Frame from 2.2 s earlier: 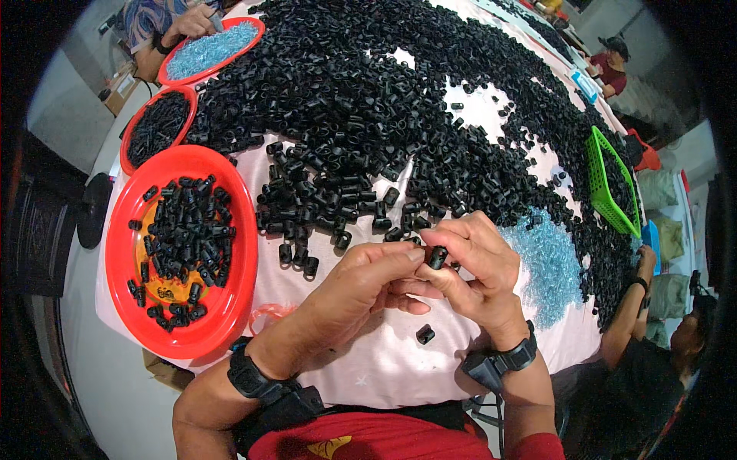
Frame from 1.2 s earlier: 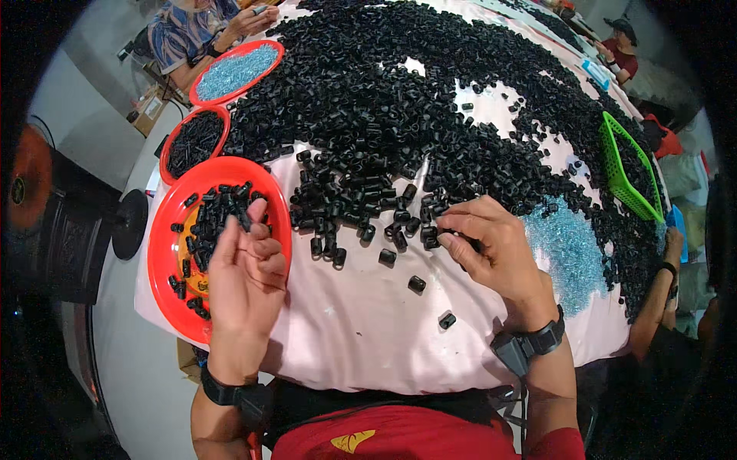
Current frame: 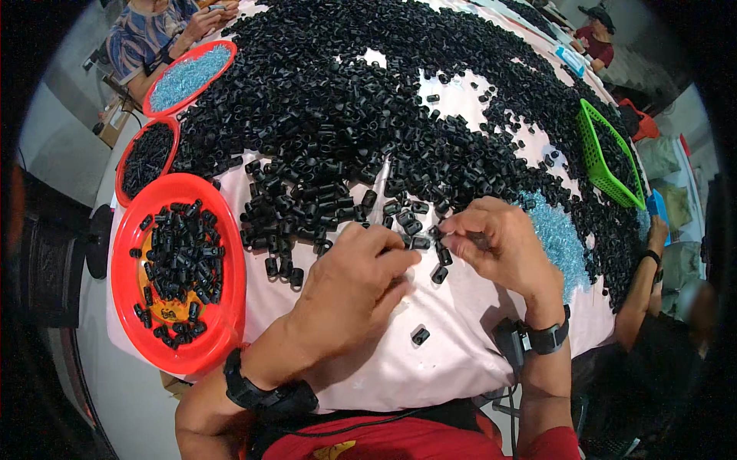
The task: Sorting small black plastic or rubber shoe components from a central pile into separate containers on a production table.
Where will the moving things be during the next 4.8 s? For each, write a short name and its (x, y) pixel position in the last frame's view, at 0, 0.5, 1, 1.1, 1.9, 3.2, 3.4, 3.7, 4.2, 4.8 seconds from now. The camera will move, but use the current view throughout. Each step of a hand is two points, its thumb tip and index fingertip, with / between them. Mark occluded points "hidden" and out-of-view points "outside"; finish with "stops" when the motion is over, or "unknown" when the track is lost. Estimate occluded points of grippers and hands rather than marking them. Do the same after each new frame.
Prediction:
black plastic cap: (392, 276) (399, 256) (383, 284) (384, 285) (403, 257) (394, 243) (401, 251) (401, 250) (403, 253) (403, 256)
small black plastic insert: hidden hidden hidden hidden hidden (441, 228) (430, 234) (432, 229) (417, 252) (417, 254)
left hand: (401, 283)/(409, 263) (394, 266)/(404, 248) (384, 295)/(393, 272) (384, 297)/(392, 275) (407, 269)/(408, 247) (396, 255)/(401, 241) (402, 260)/(407, 247) (405, 262)/(409, 248) (408, 265)/(411, 253) (407, 267)/(410, 255)
right hand: (460, 237)/(455, 229) (446, 252)/(437, 236) (448, 237)/(442, 223) (447, 237)/(441, 225) (425, 265)/(413, 246) (452, 232)/(452, 221) (444, 239)/(437, 226) (446, 237)/(439, 225) (429, 255)/(420, 244) (427, 258)/(422, 245)

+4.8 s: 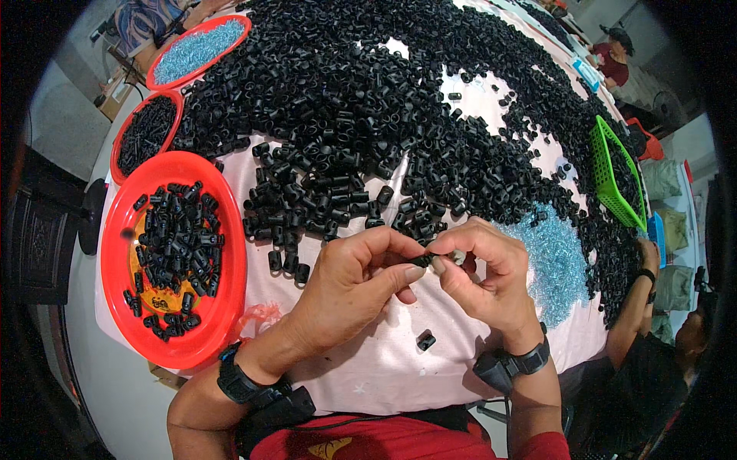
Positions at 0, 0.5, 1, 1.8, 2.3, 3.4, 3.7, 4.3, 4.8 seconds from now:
black plastic cap: (420, 261) (421, 267) (419, 253) (427, 255) (424, 263) (197, 233) (153, 225) hidden hidden
black plastic cap: (426, 342) (426, 342) (426, 342) (426, 342) (426, 342) (426, 342) (443, 293) (448, 284) (448, 284)
left hand: (418, 270)/(421, 257) (415, 273)/(414, 266) (415, 260)/(415, 249) (422, 254)/(429, 257) (417, 260)/(430, 275) (330, 222)/(361, 231) (140, 221)/(167, 204) (332, 346)/(328, 356) (349, 335)/(339, 334)
right hand: (439, 262)/(435, 249) (436, 273)/(435, 261) (429, 268)/(427, 246) (415, 277)/(417, 233) (413, 279)/(420, 243) (432, 321)/(449, 311) (425, 307)/(422, 295) (487, 230)/(485, 225) (476, 244)/(479, 240)

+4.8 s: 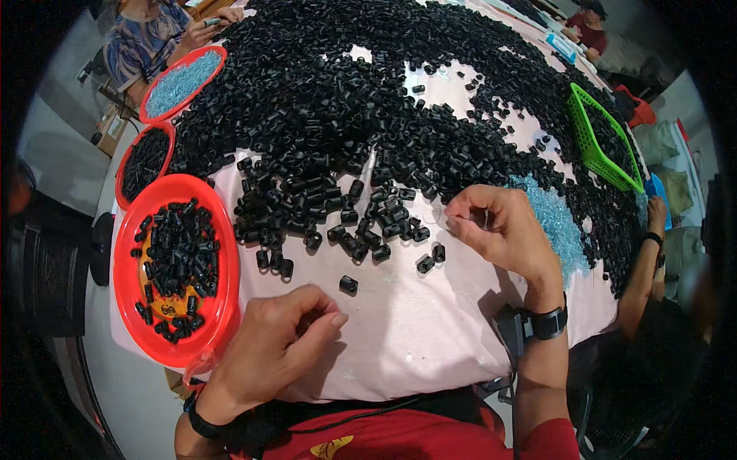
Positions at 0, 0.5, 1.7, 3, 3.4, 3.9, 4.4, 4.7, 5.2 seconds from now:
black plastic cap: (348, 285) hidden hidden (407, 241) (406, 243) (408, 241) (396, 232) (397, 234) (400, 237)
small black plastic insert: hidden hidden hidden hidden hidden hidden hidden (419, 218) (411, 235)
tiny wire spring: (449, 219) (419, 246) (424, 218) (419, 239) (416, 237) hidden hidden hidden hidden
left hand: (336, 322)/(328, 323) (419, 264)/(416, 259) (402, 250)/(409, 218) (398, 243)/(410, 236) (398, 244)/(409, 237) (399, 246)/(413, 239) (391, 238)/(399, 230) (392, 238)/(399, 230) (397, 242)/(405, 233)
right hand: (456, 225)/(459, 220) (430, 242)/(428, 238) (433, 224)/(433, 220) (425, 248)/(419, 232) (427, 246)/(420, 231) (434, 242)/(418, 226) (428, 231)/(422, 213) (425, 229)/(422, 211) (423, 242)/(407, 222)

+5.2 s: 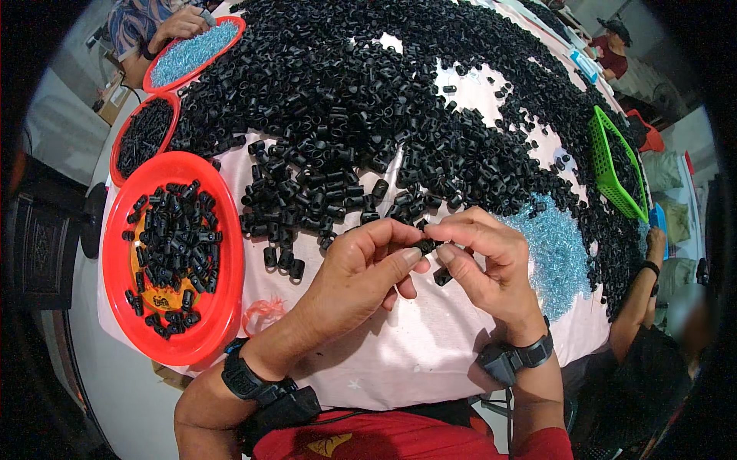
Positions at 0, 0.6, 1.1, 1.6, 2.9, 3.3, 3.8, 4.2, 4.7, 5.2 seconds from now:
black plastic cap: (421, 246) (421, 252) (422, 259) (420, 267) (433, 249) (434, 259) (437, 255) (436, 256) (446, 254) hidden
left hand: (417, 251)/(424, 241) (425, 260)/(425, 245) (422, 267)/(418, 261) (414, 269)/(415, 263) (429, 251)/(444, 251) (431, 253)/(452, 271) (426, 243)/(453, 262) (428, 244)/(449, 265) (435, 249)/(453, 269) (148, 223)/(177, 212)
right hand: (442, 252)/(430, 231) (445, 252)/(434, 236) (441, 264)/(437, 250) (438, 272)/(436, 261) (421, 279)/(420, 230) (420, 279)/(426, 233) (420, 272)/(430, 233) (418, 273)/(429, 229) (431, 272)/(435, 229) (453, 225)/(455, 208)

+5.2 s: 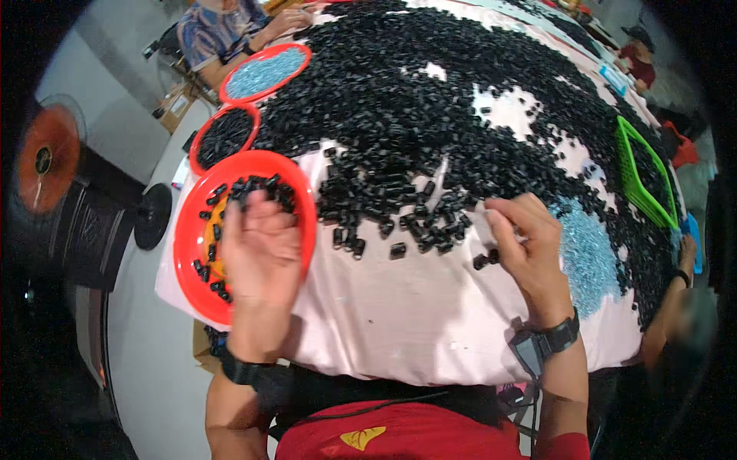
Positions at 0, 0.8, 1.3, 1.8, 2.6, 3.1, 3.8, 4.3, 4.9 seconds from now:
black plastic cap: hidden hidden hidden hidden (463, 233) (455, 219) (475, 235) stops
left hand: (233, 200)/(262, 193) (447, 222)/(449, 209) (454, 252)/(464, 223) (450, 242)/(462, 227) (454, 242)/(457, 228) (461, 224)/(465, 210) (463, 224)/(474, 227) (466, 227)/(479, 233) (464, 229)/(476, 233)
right hand: (489, 220)/(490, 205) (511, 227)/(511, 226) (500, 221)/(502, 219) (494, 228)/(491, 216) (497, 232)/(491, 221) (496, 233)/(490, 219) (488, 244)/(481, 228) stops

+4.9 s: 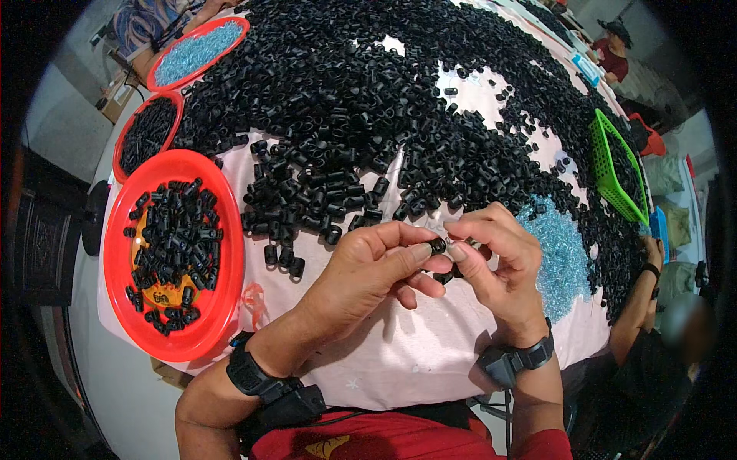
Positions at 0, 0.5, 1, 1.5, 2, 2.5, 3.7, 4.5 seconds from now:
black plastic cap: (436, 245) (396, 205) (382, 192) (383, 194) (386, 195) (412, 215) (428, 240) (429, 247)
small black plastic insert: hidden hidden hidden hidden hidden (434, 222) (440, 234) (442, 242)
left hand: (426, 243)/(438, 243) (387, 207)/(399, 206) (372, 197)/(386, 189) (372, 197)/(383, 189) (373, 198)/(386, 191) (397, 215)/(405, 208) (424, 244)/(427, 231) (428, 256)/(430, 240)
right hand: (451, 251)/(450, 234) (479, 225)/(477, 214) (435, 263)/(432, 246) (465, 218)/(457, 194) (458, 221)/(450, 201) (447, 229)/(439, 215) (442, 241)/(437, 218) (443, 249)/(442, 233)

